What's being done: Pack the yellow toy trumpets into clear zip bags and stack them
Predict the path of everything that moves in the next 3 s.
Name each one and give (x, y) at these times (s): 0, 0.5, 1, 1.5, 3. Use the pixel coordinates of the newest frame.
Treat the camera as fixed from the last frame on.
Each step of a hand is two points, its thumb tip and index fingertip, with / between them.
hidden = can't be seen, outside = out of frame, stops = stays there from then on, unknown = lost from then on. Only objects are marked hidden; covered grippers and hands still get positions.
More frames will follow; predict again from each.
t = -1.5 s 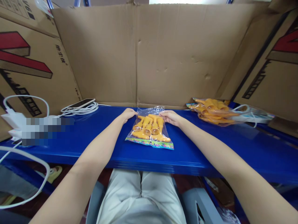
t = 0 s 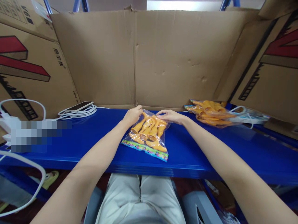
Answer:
clear zip bag of yellow toy trumpets: (149, 133) (149, 133) (194, 90) (210, 100) (207, 104)
left hand: (139, 113)/(142, 117) (140, 111)/(143, 114) (134, 109)/(138, 112) (136, 111)/(140, 113) (86, 114)/(76, 110)
right hand: (155, 118)/(157, 118) (154, 120)/(152, 119) (209, 89)/(210, 88) (211, 105)/(231, 101) (171, 122)/(168, 119)

